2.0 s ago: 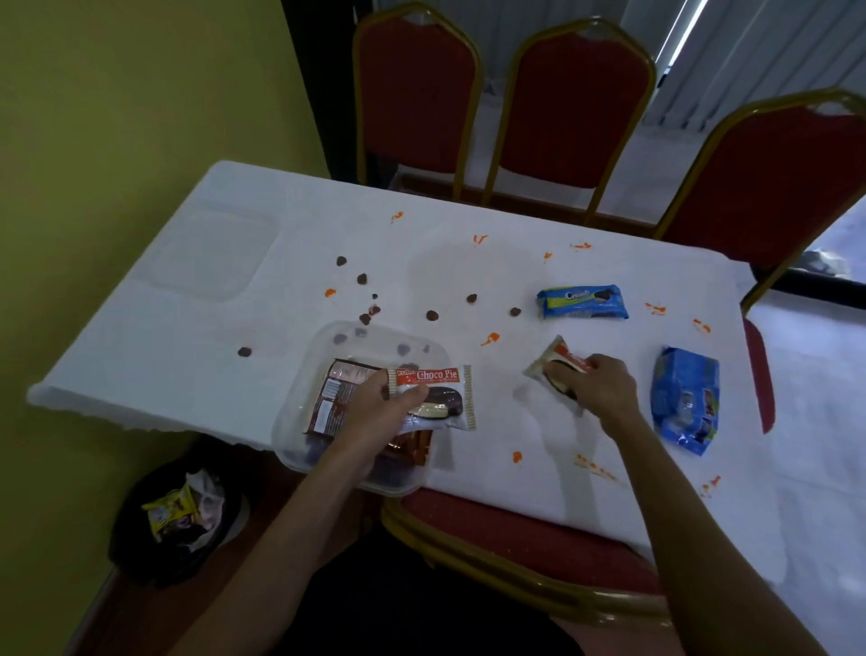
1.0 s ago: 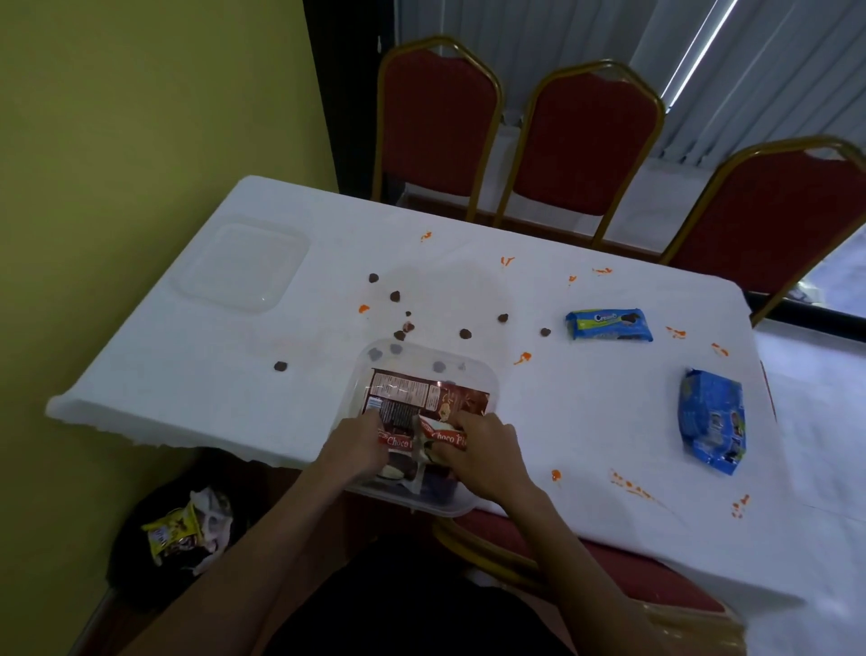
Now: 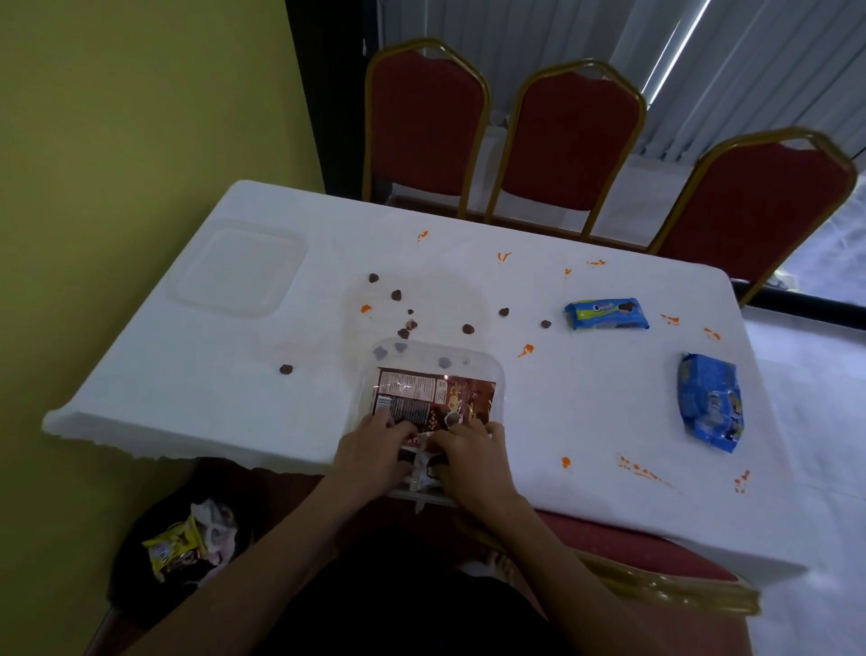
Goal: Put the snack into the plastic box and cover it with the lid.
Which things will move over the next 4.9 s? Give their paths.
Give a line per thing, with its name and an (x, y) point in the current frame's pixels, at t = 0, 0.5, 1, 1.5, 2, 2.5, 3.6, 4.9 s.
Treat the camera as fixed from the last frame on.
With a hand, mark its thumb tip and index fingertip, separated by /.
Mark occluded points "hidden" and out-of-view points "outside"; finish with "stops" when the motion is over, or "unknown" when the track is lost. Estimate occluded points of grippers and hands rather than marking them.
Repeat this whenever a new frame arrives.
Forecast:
Choco Pie packet: (405, 464) (413, 460) hidden hidden hidden hidden hidden (375, 447)
Choco Pie packet: (433, 465) (436, 464) (453, 470) (453, 470) (453, 470) hidden hidden hidden
brown snack packet: (433, 402) (434, 400) (400, 399) stops
slim blue cookie packet: (606, 314) (606, 314) (606, 314) (606, 314) (618, 313) (622, 331) (410, 413) (415, 422)
wide blue snack packet: (712, 400) (712, 400) (712, 400) (712, 400) (714, 387) (716, 391) (455, 397) (461, 428)
left hand: (411, 463)/(413, 425) (411, 443)/(422, 409) (504, 408)/(522, 391) (625, 389)/(635, 378) (614, 326)/(612, 290) (629, 342)/(609, 324) (426, 433)/(400, 423) (338, 350)/(328, 329)
right hand: (433, 455)/(427, 440) (450, 449)/(439, 442) (534, 424)/(535, 403) (679, 403)/(679, 389) (701, 394)/(741, 386) (699, 395)/(743, 385) (437, 428)/(460, 403) (355, 348)/(364, 334)

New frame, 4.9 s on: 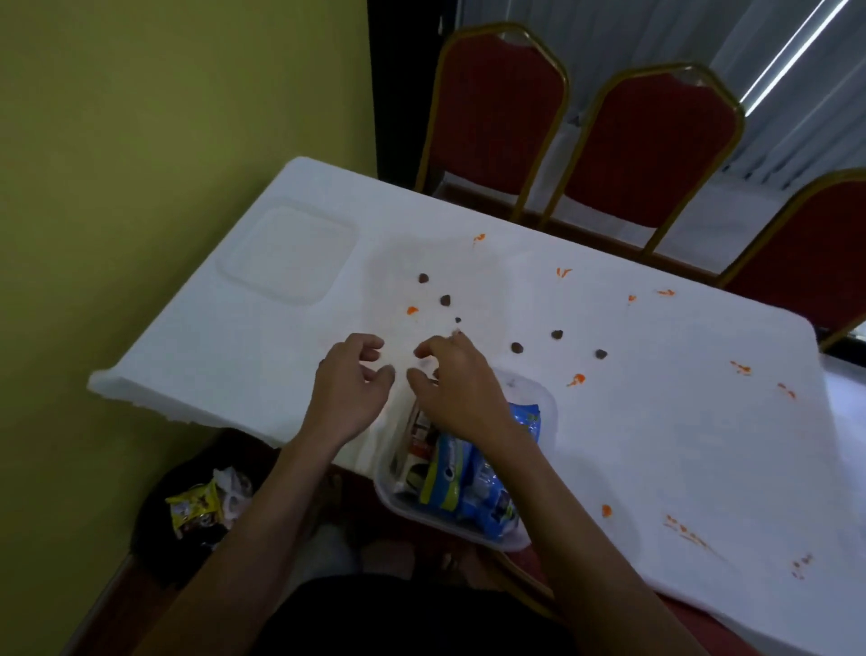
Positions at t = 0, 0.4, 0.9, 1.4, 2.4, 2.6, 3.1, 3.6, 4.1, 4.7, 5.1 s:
slim blue cookie packet: (448, 468) (448, 468) (448, 468) (448, 468) (448, 468) (448, 468) (448, 468) (448, 468) (448, 468) (448, 468) (442, 438)
wide blue snack packet: (501, 473) (501, 473) (501, 473) (501, 473) (501, 473) (501, 473) (501, 473) (501, 473) (501, 473) (501, 473) (488, 451)
clear plastic lid: (288, 252) (288, 252) (295, 260) (298, 200) (484, 418) (472, 443) (474, 445) (473, 434) (472, 437) (470, 439) (461, 427)
clear plastic box: (467, 457) (467, 457) (467, 457) (467, 457) (467, 457) (467, 457) (467, 457) (467, 457) (467, 457) (469, 451) (459, 439)
left hand: (389, 365)/(380, 339) (303, 300)/(302, 284) (320, 296)/(314, 282) (243, 206)/(251, 206) (390, 440)/(396, 443) (392, 450)/(393, 454) (393, 461)/(383, 433) (401, 450)/(391, 426) (392, 441)/(390, 439) (396, 425)/(406, 456) (392, 413)/(401, 430)
right hand: (408, 368)/(417, 351) (312, 300)/(324, 293) (332, 296)/(344, 294) (296, 298)/(302, 298) (546, 429)/(560, 438) (529, 464)/(541, 487) (531, 458)/(552, 466) (540, 454)/(565, 451) (534, 451)/(553, 463) (536, 444)/(549, 468) (525, 428)/(542, 453)

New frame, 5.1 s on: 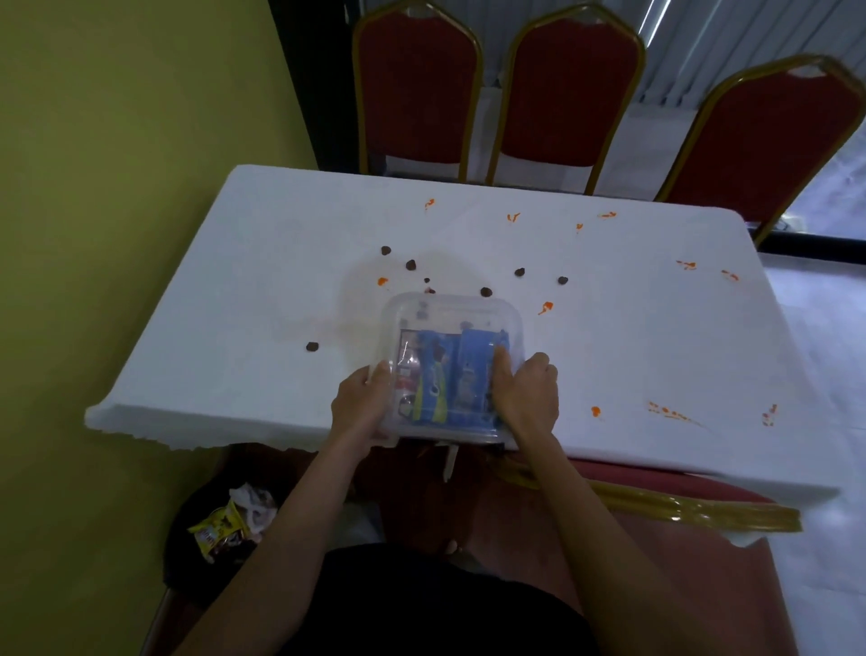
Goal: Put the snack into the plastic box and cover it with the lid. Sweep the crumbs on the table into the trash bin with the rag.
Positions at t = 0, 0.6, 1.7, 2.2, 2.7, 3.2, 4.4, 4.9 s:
slim blue cookie packet: (434, 377) (273, 268) (240, 193) stops
wide blue snack packet: (478, 377) (311, 261) (272, 190) stops
clear plastic lid: (449, 367) (292, 260) (258, 190) (249, 187) stops
clear plastic box: (449, 375) (290, 265) (259, 198) stops
purple rag: hidden (457, 409) (457, 409) (457, 409) (449, 414) (449, 409) (562, 389) (459, 354)
brown crumbs: (430, 287) (430, 287) (430, 287) (430, 287) (430, 287) (430, 287) (430, 287) (416, 327)
left hand: (382, 360)/(395, 376) (207, 249)/(218, 254) (187, 173)/(192, 188) (297, 262)/(301, 260) (389, 355)/(394, 356) (435, 384)/(422, 373) (391, 364)/(369, 346) (390, 361)/(368, 344)
right hand: (504, 345)/(525, 367) (321, 240)/(350, 254) (277, 174)/(299, 190) (346, 252)/(346, 256) (445, 359)/(448, 359) (455, 409)/(451, 364) (556, 363)/(570, 359) (467, 329)/(471, 314)

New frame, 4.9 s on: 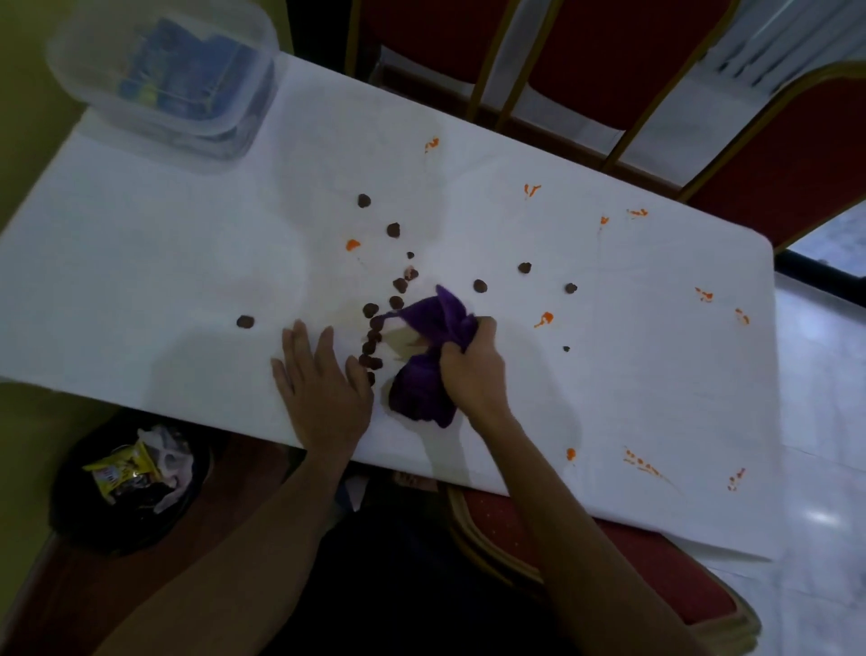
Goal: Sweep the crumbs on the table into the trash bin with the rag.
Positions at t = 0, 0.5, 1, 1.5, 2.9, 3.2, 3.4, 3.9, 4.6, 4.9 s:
purple rag: (432, 354) (626, 366) (564, 377) (588, 310) (432, 296) (510, 313) (448, 338) (402, 178) (428, 274) (475, 286)
brown crumbs: (386, 321) (389, 314) (389, 314) (389, 314) (382, 324) (380, 328) (381, 331) (377, 331) (368, 317) (357, 328)
right hand: (452, 348)/(460, 329) (656, 376)/(656, 338) (578, 364)/(603, 354) (617, 298)/(628, 281) (436, 287)/(420, 255) (511, 304)/(508, 274) (443, 334)/(442, 301) (404, 176)/(379, 142) (429, 262)/(402, 247) (463, 279)/(458, 254)

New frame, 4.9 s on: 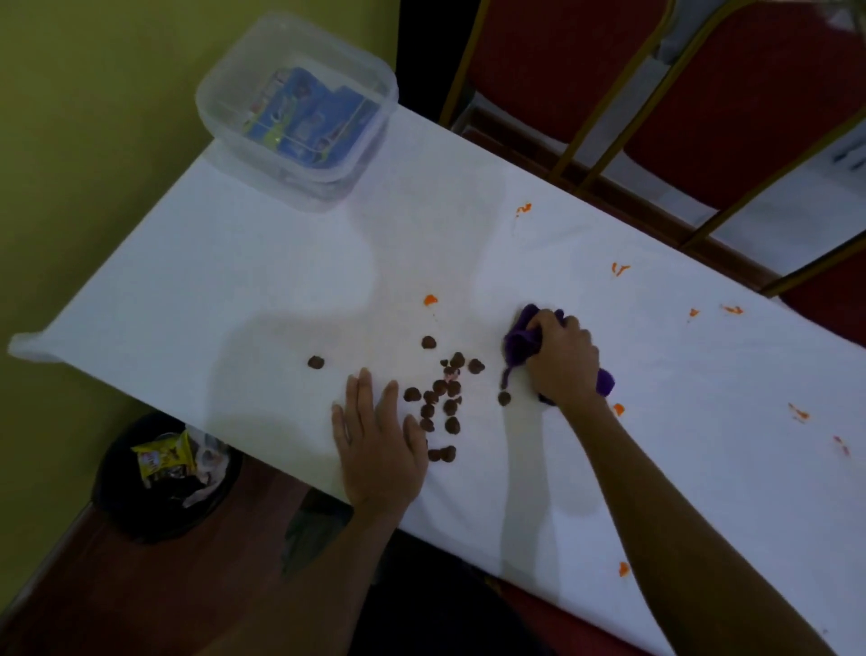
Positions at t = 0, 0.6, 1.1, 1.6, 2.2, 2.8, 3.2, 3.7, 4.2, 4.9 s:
purple rag: (539, 352) (530, 482) (426, 455) (429, 406) (389, 355) (377, 387) (294, 414) (349, 301) (248, 298) (352, 392)
brown crumbs: (445, 392) (445, 392) (381, 417) (376, 389) (284, 366) (284, 366) (270, 367) (262, 346) (246, 352) (253, 355)
left hand: (407, 419)/(386, 387) (405, 425)/(391, 389) (337, 427)/(340, 401) (217, 357)/(205, 328) (214, 354)/(206, 326) (212, 351)/(206, 325) (210, 352)/(206, 325) (214, 353)/(207, 324) (219, 352)/(211, 327) (222, 358)/(212, 330)
right hand: (537, 357)/(536, 329) (531, 467)/(546, 434) (420, 435)/(441, 400) (441, 394)/(462, 367) (406, 351)/(410, 317) (400, 380)/(394, 349) (319, 399)/(343, 372) (375, 300)/(374, 269) (279, 297)/(259, 275) (379, 401)/(384, 361)

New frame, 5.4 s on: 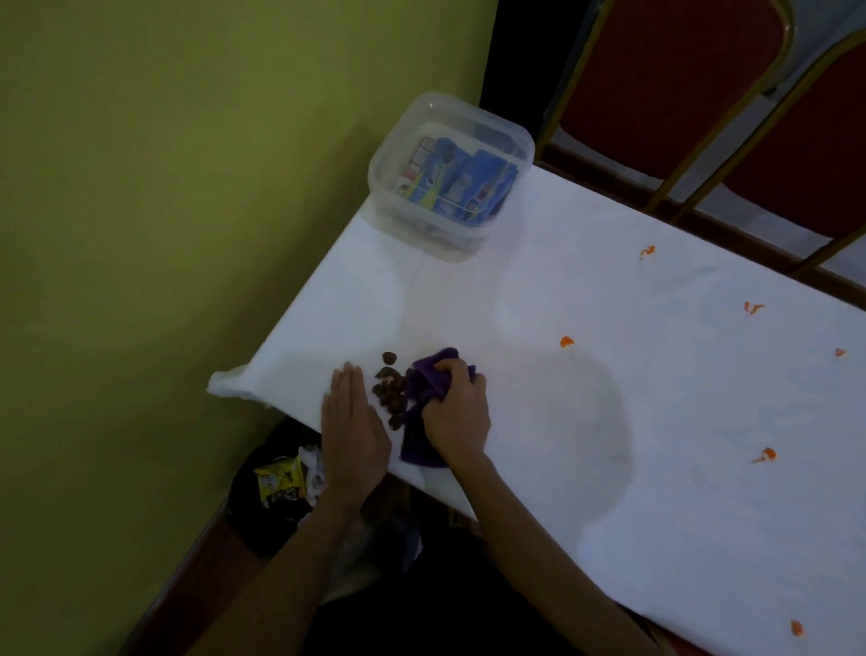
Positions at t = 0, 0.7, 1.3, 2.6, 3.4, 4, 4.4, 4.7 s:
purple rag: (429, 403) (601, 510) (729, 603) (547, 482) (487, 446) (487, 446) hidden hidden
left hand: (364, 406)/(350, 375) (519, 460)/(514, 409) (585, 525)/(576, 474) (460, 559)/(457, 508) (275, 568)/(274, 544) (259, 604)/(241, 586) (282, 541)/(260, 542) (276, 555)/(257, 539)
right hand: (433, 400)/(442, 366) (629, 534)/(634, 485) (771, 618)/(764, 575) (533, 534)/(537, 480) (315, 544)/(297, 536) (310, 510)/(305, 486) (321, 484)/(320, 458) (332, 481)/(320, 457)

